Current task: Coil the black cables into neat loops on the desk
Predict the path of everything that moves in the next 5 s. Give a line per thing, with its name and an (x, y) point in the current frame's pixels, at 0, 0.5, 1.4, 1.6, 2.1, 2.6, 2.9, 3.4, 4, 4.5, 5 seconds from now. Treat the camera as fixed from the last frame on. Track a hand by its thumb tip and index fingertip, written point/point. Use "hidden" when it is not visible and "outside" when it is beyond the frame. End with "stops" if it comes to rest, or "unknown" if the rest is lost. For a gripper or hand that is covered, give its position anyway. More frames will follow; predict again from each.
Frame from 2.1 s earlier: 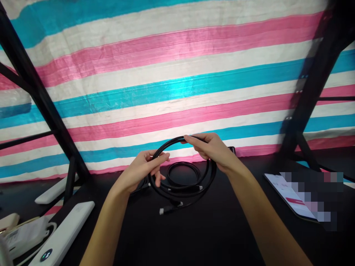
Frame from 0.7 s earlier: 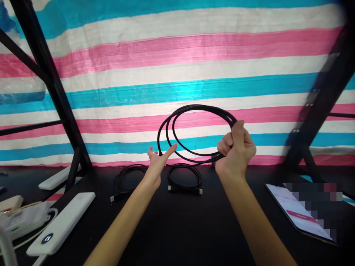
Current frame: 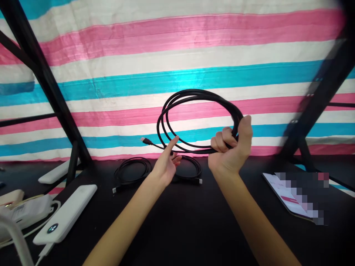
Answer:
black HDMI cable: (199, 122) (182, 126) (185, 155) (183, 169) (179, 180) (175, 155) (191, 154) (192, 152) (176, 135) (171, 137) (167, 134)
left hand: (177, 139)/(175, 144) (164, 132)/(163, 138) (163, 132)/(165, 151) (172, 137)/(168, 155) (176, 139)/(162, 157) (149, 126)/(146, 144) (173, 136)/(162, 155) (176, 138)/(163, 158) (151, 123)/(145, 153) (139, 125)/(142, 149) (128, 118)/(144, 152)
right hand: (244, 112)/(238, 142) (195, 122)/(196, 126) (198, 119)/(199, 136) (181, 134)/(186, 145) (174, 141)/(170, 148) (193, 120)/(182, 132) (201, 117)/(201, 133) (202, 118)/(200, 121) (190, 122)/(187, 129) (185, 128)/(183, 129) (166, 150)/(187, 114)

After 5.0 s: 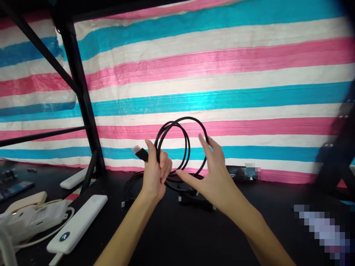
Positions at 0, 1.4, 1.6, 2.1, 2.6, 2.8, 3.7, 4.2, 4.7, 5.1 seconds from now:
black HDMI cable: (180, 154) (184, 158) (182, 159) (206, 171) (217, 166) (219, 170) (206, 178) (203, 177) (199, 186) (199, 189)
left hand: (147, 137)/(158, 169) (175, 142)/(188, 148) (173, 142)/(189, 148) (174, 144)/(199, 158) (191, 157)/(202, 166) (200, 163)/(195, 154) (193, 169)/(190, 175) (193, 184)/(197, 183) (192, 197)/(193, 197) (194, 201)/(187, 202)
right hand: (178, 169)/(200, 134) (176, 174)/(176, 179) (178, 170)/(173, 171) (182, 180)/(194, 199) (197, 152)/(206, 165) (196, 152)/(209, 171) (197, 167)/(197, 172) (205, 195)/(201, 191) (197, 205)/(196, 199) (197, 208)/(194, 205)

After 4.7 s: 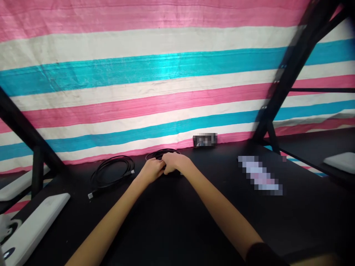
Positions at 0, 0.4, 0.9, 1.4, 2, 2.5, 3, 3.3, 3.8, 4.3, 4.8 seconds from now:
black HDMI cable: (164, 160) (163, 163) (162, 153) (160, 159) (151, 164) stops
black HDMI cable: (112, 174) (112, 174) (112, 174) (112, 174) (112, 174) (107, 179) (118, 146) (127, 147) (124, 140) (129, 139) (130, 138)
left hand: (164, 170)/(165, 169) (165, 173)/(159, 175) (160, 163)/(161, 163) (170, 168)/(166, 166) (137, 159)/(130, 155) (131, 150)/(129, 145) (108, 115)/(111, 104) (122, 118)/(128, 109) (114, 117)/(119, 103) (131, 126)/(136, 104) (115, 121)/(120, 99)
right hand: (167, 176)/(166, 171) (167, 178)/(166, 176) (163, 165)/(165, 162) (172, 173)/(170, 166) (169, 160)/(168, 156) (164, 167)/(163, 162) (137, 150)/(136, 143) (129, 168)/(131, 173) (129, 143)/(128, 154) (130, 147)/(126, 145) (144, 128)/(140, 130)

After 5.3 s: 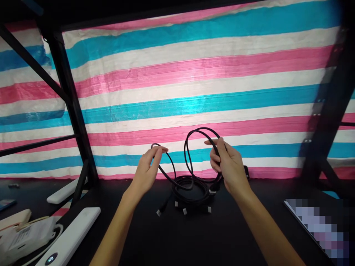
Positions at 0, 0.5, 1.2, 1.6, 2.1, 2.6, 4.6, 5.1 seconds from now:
black HDMI cable: (190, 163) (200, 165) (174, 168) (173, 178) (181, 175) (189, 170) hidden hidden
left hand: (162, 150)/(169, 152) (175, 160)/(170, 158) (163, 150)/(175, 157) (168, 155)/(177, 180) (163, 147)/(170, 159) (147, 142)/(152, 152) unknown
right hand: (217, 136)/(204, 144) (220, 140)/(210, 142) (160, 193)/(163, 188) (187, 156)/(189, 145) (192, 152)/(191, 153) (237, 132)/(234, 141) unknown

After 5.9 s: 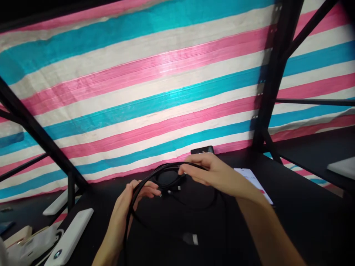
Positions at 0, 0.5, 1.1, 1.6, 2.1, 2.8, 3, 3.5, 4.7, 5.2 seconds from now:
black HDMI cable: (175, 201) (169, 168) (169, 161) (194, 135) (194, 139) (206, 151) (196, 151) (157, 165) (121, 149) (158, 158)
left hand: (132, 185)/(148, 188) (146, 163)/(146, 169) (147, 150)/(147, 163) (170, 149)/(168, 151) (161, 141)/(162, 143) (171, 148)/(168, 143) (169, 158)/(159, 146) (138, 156)/(142, 158) (80, 157)/(87, 155) (135, 156)/(134, 152)
right hand: (178, 164)/(176, 175) (185, 142)/(184, 138) (184, 145)/(182, 146) (224, 121)/(220, 126) (225, 126)/(222, 130) (227, 140)/(232, 139) (212, 139)/(218, 132) (170, 152)/(172, 150) (168, 148)/(165, 147) (180, 138)/(180, 136)

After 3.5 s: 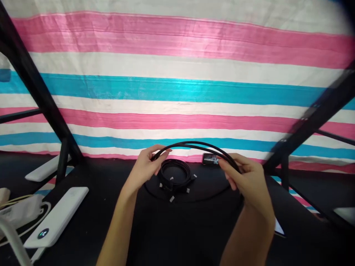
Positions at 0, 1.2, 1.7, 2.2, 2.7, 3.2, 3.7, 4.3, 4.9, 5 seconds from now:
black HDMI cable: (194, 171) (153, 138) (198, 163) (187, 177) (189, 177) (193, 159) (192, 159) (177, 168) (163, 137) (173, 139)
left hand: (170, 152)/(171, 154) (100, 134)/(113, 136) (167, 151)/(162, 144) (177, 154)/(164, 166) (181, 154)/(176, 171) (163, 143)/(166, 152) (158, 142)/(164, 151) (164, 150)/(161, 151) (128, 133)/(133, 140) (142, 135)/(144, 144)
right hand: (217, 161)/(216, 157) (205, 152)/(198, 148) (236, 147)/(231, 143) (204, 152)/(200, 149) (201, 154)/(196, 152) (239, 143)/(237, 142) (239, 146)/(237, 147) (198, 150)/(202, 145) (196, 142)/(190, 152) (207, 136)/(201, 148)

